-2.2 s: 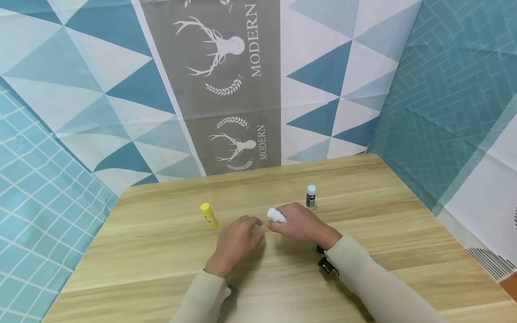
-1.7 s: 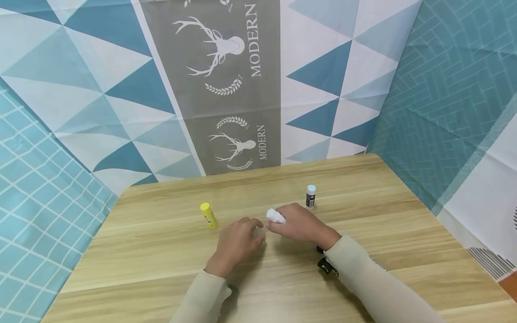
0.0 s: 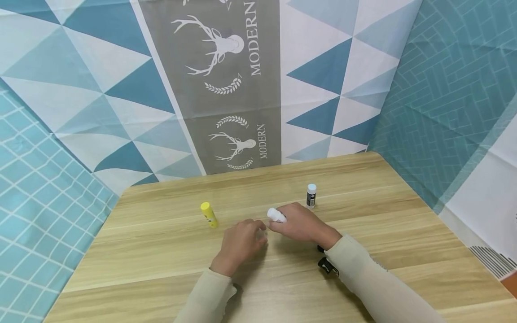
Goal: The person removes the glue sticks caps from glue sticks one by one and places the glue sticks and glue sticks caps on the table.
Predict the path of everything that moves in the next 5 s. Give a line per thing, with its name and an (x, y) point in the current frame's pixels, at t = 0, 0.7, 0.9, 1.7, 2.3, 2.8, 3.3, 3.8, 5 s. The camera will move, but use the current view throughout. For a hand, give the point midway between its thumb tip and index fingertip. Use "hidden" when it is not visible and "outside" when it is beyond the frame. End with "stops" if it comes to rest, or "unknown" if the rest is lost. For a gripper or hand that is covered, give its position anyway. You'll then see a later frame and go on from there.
white and grey glue stick: (279, 217) (279, 217) (277, 215) (270, 210) (267, 205) (264, 205) (261, 205) (260, 202) (262, 199)
right hand: (272, 226) (271, 226) (270, 226) (263, 220) (258, 214) (256, 214) (253, 213) (253, 210) (254, 208)

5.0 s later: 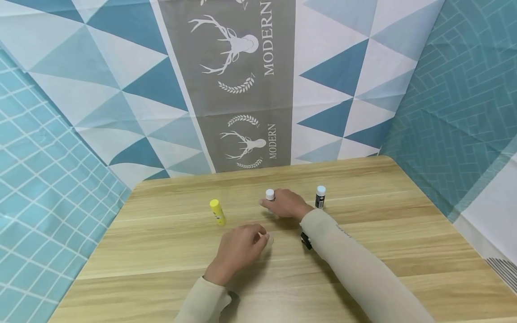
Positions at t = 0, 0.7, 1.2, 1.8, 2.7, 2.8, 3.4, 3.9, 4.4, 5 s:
left hand: (261, 238) (262, 241) (258, 245) (250, 243) (236, 247) (235, 248) (234, 247) (232, 249) stops
right hand: (262, 208) (262, 211) (269, 217) (269, 222) (237, 229) (234, 229) (227, 222) (223, 222) (219, 223) (216, 223)

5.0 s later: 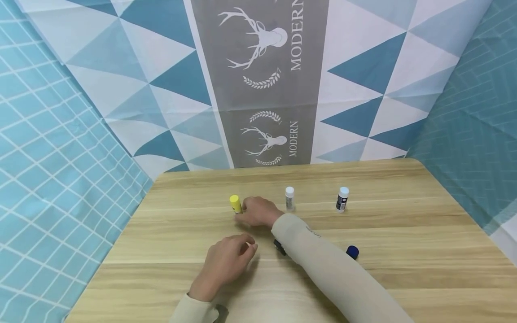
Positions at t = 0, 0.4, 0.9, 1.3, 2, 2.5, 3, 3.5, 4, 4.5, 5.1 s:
yellow glue stick: (238, 209) (237, 209) (235, 209) (238, 209) (247, 213) (252, 218) (256, 221) (259, 222) (259, 224) stops
yellow glue stick cap: (234, 200) (234, 200) (233, 200) (236, 201) (245, 205) (249, 207) (250, 211) (250, 212) (250, 214) (245, 219) (244, 220)
left hand: (250, 247) (246, 247) (245, 246) (246, 245) (238, 220) (238, 209) (250, 215) (249, 215) (249, 218) (246, 222) (240, 222)
right hand: (235, 219) (232, 220) (229, 218) (232, 219) (241, 225) (246, 231) (251, 232) (250, 232) (249, 232) stops

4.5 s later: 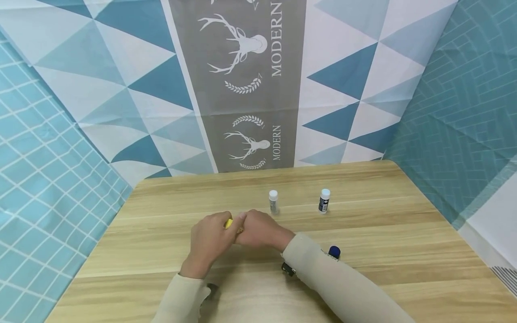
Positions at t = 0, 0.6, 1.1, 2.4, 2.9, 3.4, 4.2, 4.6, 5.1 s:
yellow glue stick: (241, 230) (240, 230) (241, 231) hidden hidden hidden (246, 226) (248, 225) (250, 223)
yellow glue stick cap: (229, 223) (227, 224) hidden (229, 222) (228, 220) (230, 220) (217, 213) (220, 216) (221, 215)
left hand: (229, 227) (223, 227) (221, 227) (229, 225) (223, 227) (224, 226) (214, 219) stops
right hand: (230, 239) (231, 240) (232, 239) (235, 237) (237, 235) (238, 233) (246, 234) stops

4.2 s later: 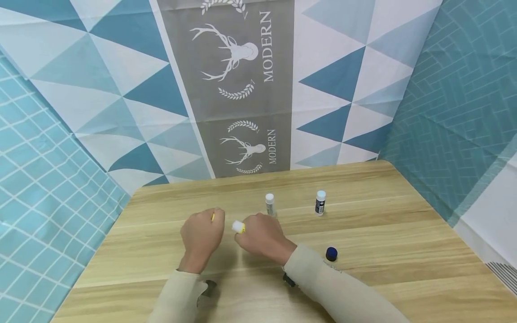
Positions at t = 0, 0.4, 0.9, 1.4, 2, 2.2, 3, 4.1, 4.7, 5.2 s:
yellow glue stick cap: (212, 217) (216, 220) (217, 219) (218, 220) (218, 220) (218, 219) (220, 221) (220, 223) (221, 225) (218, 231)
left hand: (210, 224) (211, 224) (213, 222) (216, 221) (219, 218) (219, 218) (220, 220) (221, 222) (223, 225) (221, 229)

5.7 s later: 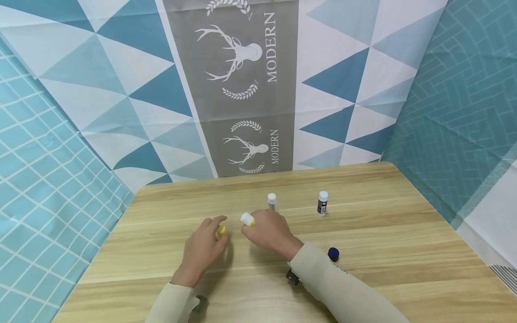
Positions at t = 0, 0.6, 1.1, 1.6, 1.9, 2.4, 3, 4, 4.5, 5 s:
yellow glue stick: (251, 223) (252, 224) (252, 224) (250, 224) (248, 223) (239, 223) (234, 216) stops
yellow glue stick cap: (221, 231) (223, 236) stops
left hand: (220, 228) (218, 242) (218, 246) stops
right hand: (247, 231) (248, 232) (247, 232) (246, 232) (243, 232) (234, 231) (224, 222) (222, 217) (223, 218) (226, 222)

